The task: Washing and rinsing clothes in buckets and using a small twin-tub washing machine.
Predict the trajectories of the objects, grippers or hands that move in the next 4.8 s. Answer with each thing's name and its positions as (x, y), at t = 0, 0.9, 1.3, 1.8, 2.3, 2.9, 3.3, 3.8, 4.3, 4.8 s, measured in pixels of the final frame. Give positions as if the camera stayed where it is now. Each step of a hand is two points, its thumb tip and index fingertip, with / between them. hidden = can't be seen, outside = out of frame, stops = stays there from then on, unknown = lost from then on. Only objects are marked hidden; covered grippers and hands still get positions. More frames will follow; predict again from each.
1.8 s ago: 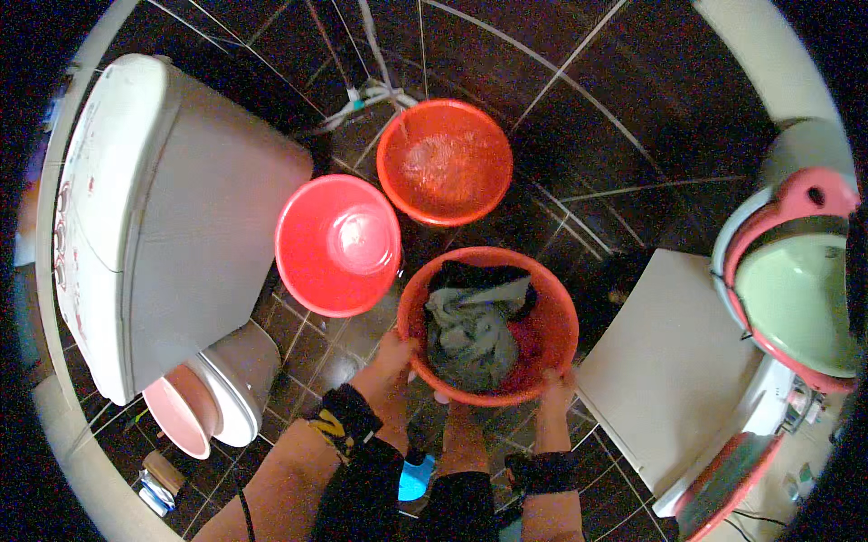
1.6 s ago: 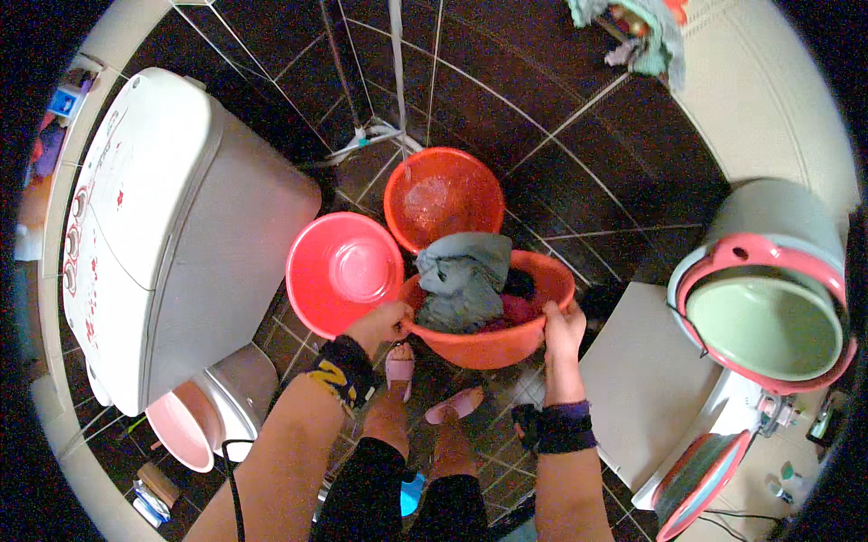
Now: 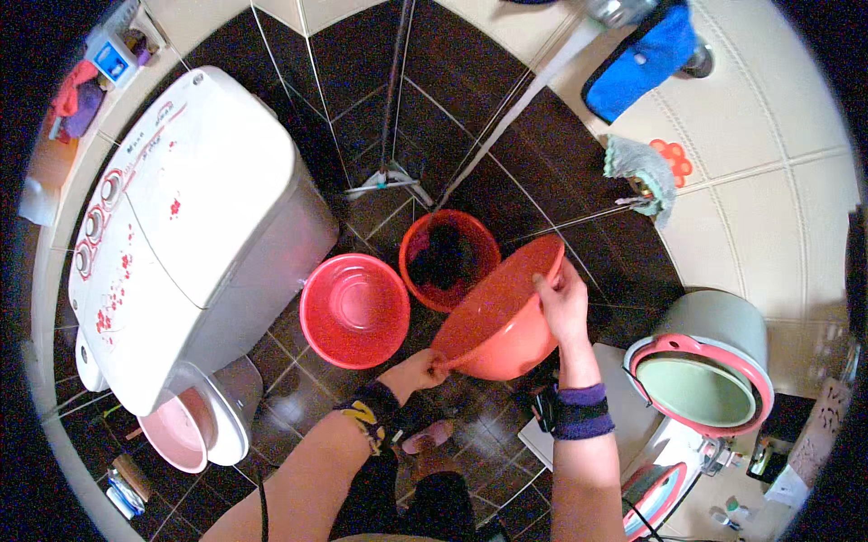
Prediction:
large coral plastic basin: (502, 312) (443, 219) (425, 207) (418, 195) (440, 187) (418, 202) (394, 188) (419, 185) (412, 190) (435, 186)
left hand: (447, 372)/(451, 365) (331, 262)/(320, 224) (374, 219)/(358, 163) (469, 206)/(458, 153) (490, 260)/(493, 243) (355, 153)/(383, 123) (439, 197)/(441, 153) (457, 287)/(458, 273) (356, 199)/(360, 177) (454, 266)/(439, 266)
right hand: (539, 275)/(550, 254) (507, 297)/(499, 284) (490, 294)/(489, 273) (488, 292)/(485, 275) (506, 269)/(506, 251) (506, 277)/(501, 257) (481, 274)/(476, 254) (496, 262)/(497, 245) stops

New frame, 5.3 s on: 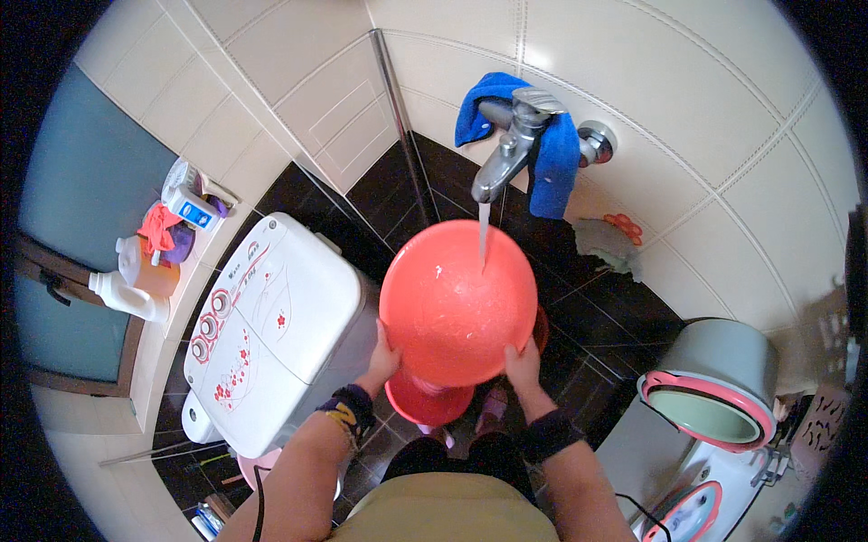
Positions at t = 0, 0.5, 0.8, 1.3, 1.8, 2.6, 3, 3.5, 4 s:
large coral plastic basin: (458, 302) (475, 321) (474, 313) (472, 316) (476, 333) (457, 299) (481, 277) (505, 289) (455, 340)
left hand: (409, 340)/(386, 314) (418, 351)/(414, 334) (421, 346)/(416, 333) (423, 349)/(427, 349) (424, 354)/(425, 357) (477, 328)/(482, 299) (471, 317)/(478, 300) (446, 332)/(443, 316) (400, 366)/(409, 363)
right hand: (516, 345)/(526, 327) (525, 350)/(532, 337) (528, 336)/(533, 320) (505, 291)/(516, 290) (497, 293)/(520, 298) (505, 293)/(492, 289) (506, 298)/(511, 284) (523, 338)/(528, 319) (503, 377)/(498, 366)

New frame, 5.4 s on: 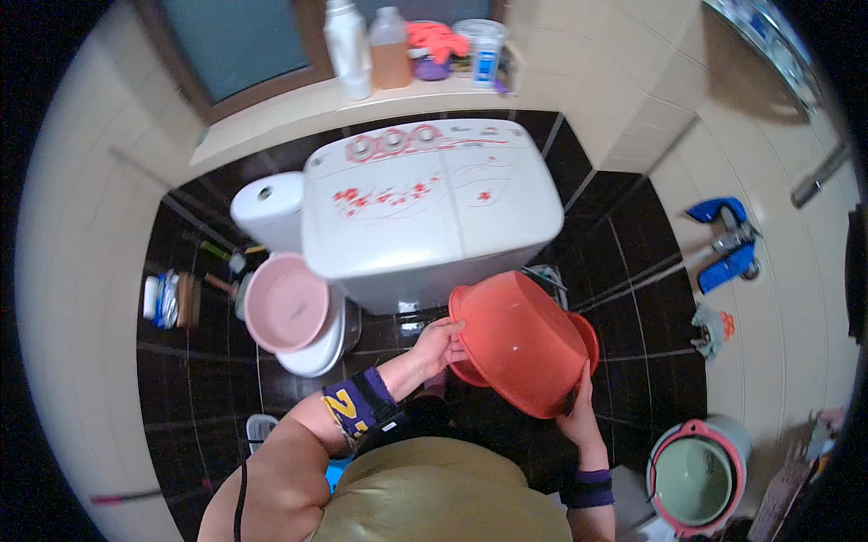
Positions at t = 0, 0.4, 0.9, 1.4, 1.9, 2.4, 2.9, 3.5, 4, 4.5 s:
large coral plastic basin: (519, 341) (461, 378) (408, 324) (351, 211) (290, 146) (279, 109) (286, 98) stops
left hand: (461, 320)/(470, 320) (393, 376)/(405, 373) (327, 352)/(343, 352) (307, 290)/(322, 288) (261, 200)/(270, 196) (257, 146)/(265, 145) (279, 165)/(288, 165) (402, 317)/(409, 318) (567, 508)/(568, 507) outside
right hand: (558, 409)/(592, 359) (512, 413)/(545, 381) (474, 378)/(496, 343) (384, 276)/(386, 269) (326, 163)/(326, 172) (312, 114)/(314, 121) (334, 177)/(331, 179) (456, 339)/(452, 329) outside/(583, 533) outside

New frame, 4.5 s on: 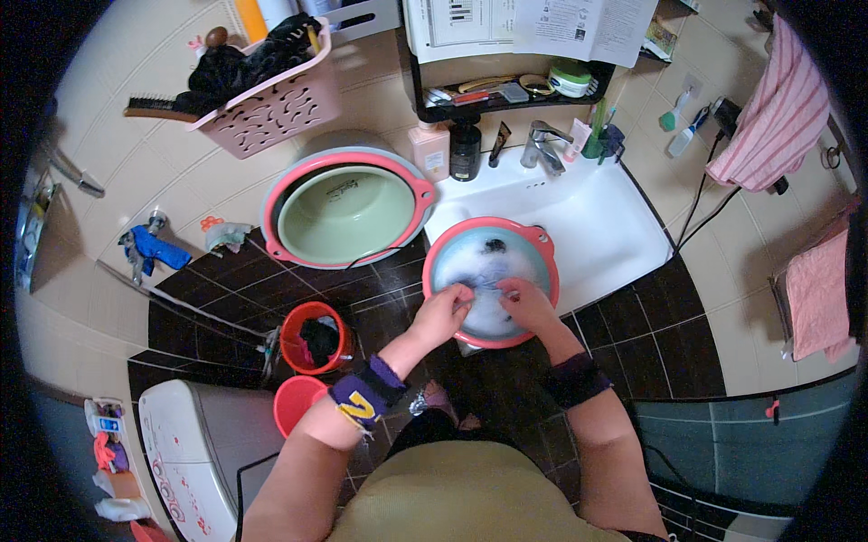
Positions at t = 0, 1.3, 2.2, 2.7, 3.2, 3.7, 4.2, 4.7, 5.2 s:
small light blue garment: (484, 289) (499, 263) (490, 277) (489, 280) (496, 273) (495, 279) (491, 275) (497, 270) (498, 294)
left hand: (466, 306)/(467, 295) (476, 252)/(489, 260) (481, 253)/(488, 256) (459, 265)/(469, 276) (479, 272)/(492, 273) (461, 258)/(482, 272) (447, 263)/(462, 274) (469, 258)/(486, 268) (477, 265)/(490, 268)
right hand: (503, 297)/(503, 282) (487, 250)/(485, 259) (499, 269)/(488, 267) (480, 275)/(480, 272) (483, 267)/(484, 270) (500, 254)/(494, 261) (505, 257)/(505, 261) (480, 265)/(487, 270) (481, 263)/(488, 273)

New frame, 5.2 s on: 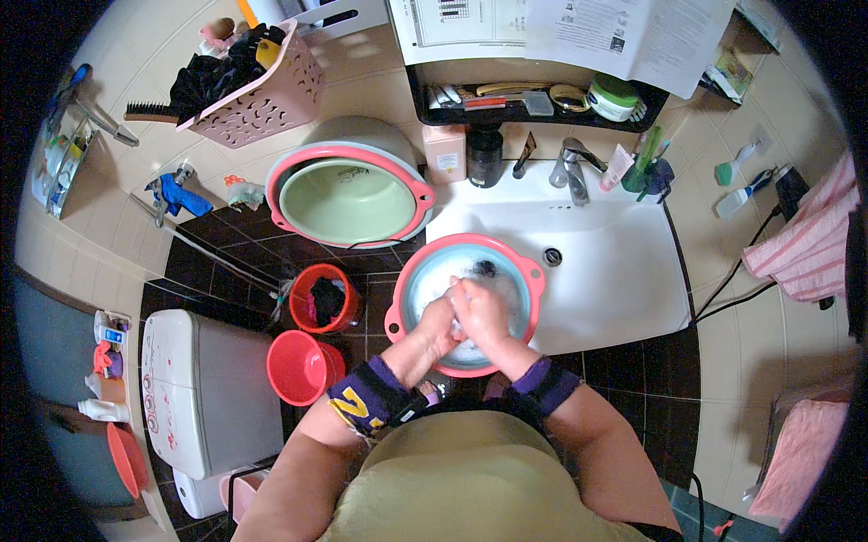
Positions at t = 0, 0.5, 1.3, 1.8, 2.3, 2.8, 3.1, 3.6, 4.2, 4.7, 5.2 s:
small light blue garment: (456, 322) (459, 307) (464, 309) (461, 289) (453, 302) (461, 292) (462, 296) (468, 309) (476, 325) (469, 333) (447, 302)
left hand: (455, 283)/(469, 289) (449, 281)/(458, 293) (455, 293)/(461, 296) (450, 286)/(458, 291) (444, 282)/(449, 279) (439, 287)/(442, 283) (436, 289)/(437, 283) (458, 280)/(474, 288) (471, 286)/(486, 287) (465, 283)/(479, 288) (435, 264)/(455, 268)
right hand: (449, 286)/(457, 297) (479, 275)/(474, 282) (485, 281)/(477, 276) (502, 274)/(493, 271) (486, 301)/(478, 293) (507, 271)/(502, 281) (505, 267)/(491, 280) (448, 300)/(464, 312) (470, 284)/(480, 296) (458, 287)/(469, 299) (481, 306)/(472, 306)

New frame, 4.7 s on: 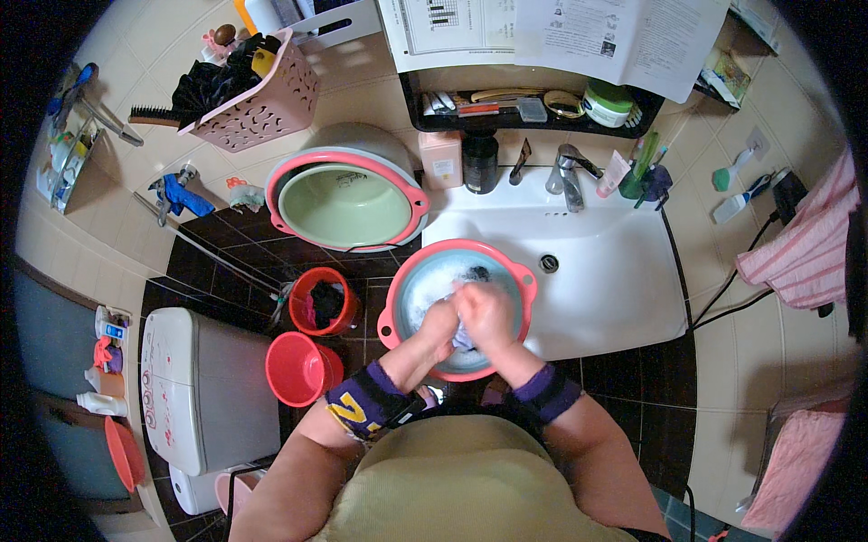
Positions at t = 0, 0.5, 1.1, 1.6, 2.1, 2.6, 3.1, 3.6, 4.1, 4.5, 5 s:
small light blue garment: (462, 336) (442, 305) (452, 313) (455, 309) (453, 326) (466, 309) (464, 306) (456, 305) (461, 316) (465, 325) (458, 336)
left hand: (461, 287)/(474, 292) (430, 267)/(450, 272) (449, 306)/(451, 303) (459, 305)/(462, 304) (454, 306)/(461, 310) (456, 310)/(456, 310) (452, 287)/(458, 293) (437, 279)/(453, 288) (460, 292)/(476, 304) (465, 287)/(475, 298) (462, 285)/(474, 294)
right hand: (452, 290)/(463, 302) (476, 311)/(467, 310) (481, 301)/(477, 283) (470, 301)/(472, 296) (468, 310)/(471, 299) (487, 288)/(479, 287) (493, 295)/(491, 283) (483, 281)/(468, 282) (446, 295)/(458, 307) (453, 289)/(463, 292) (449, 288)/(458, 299)

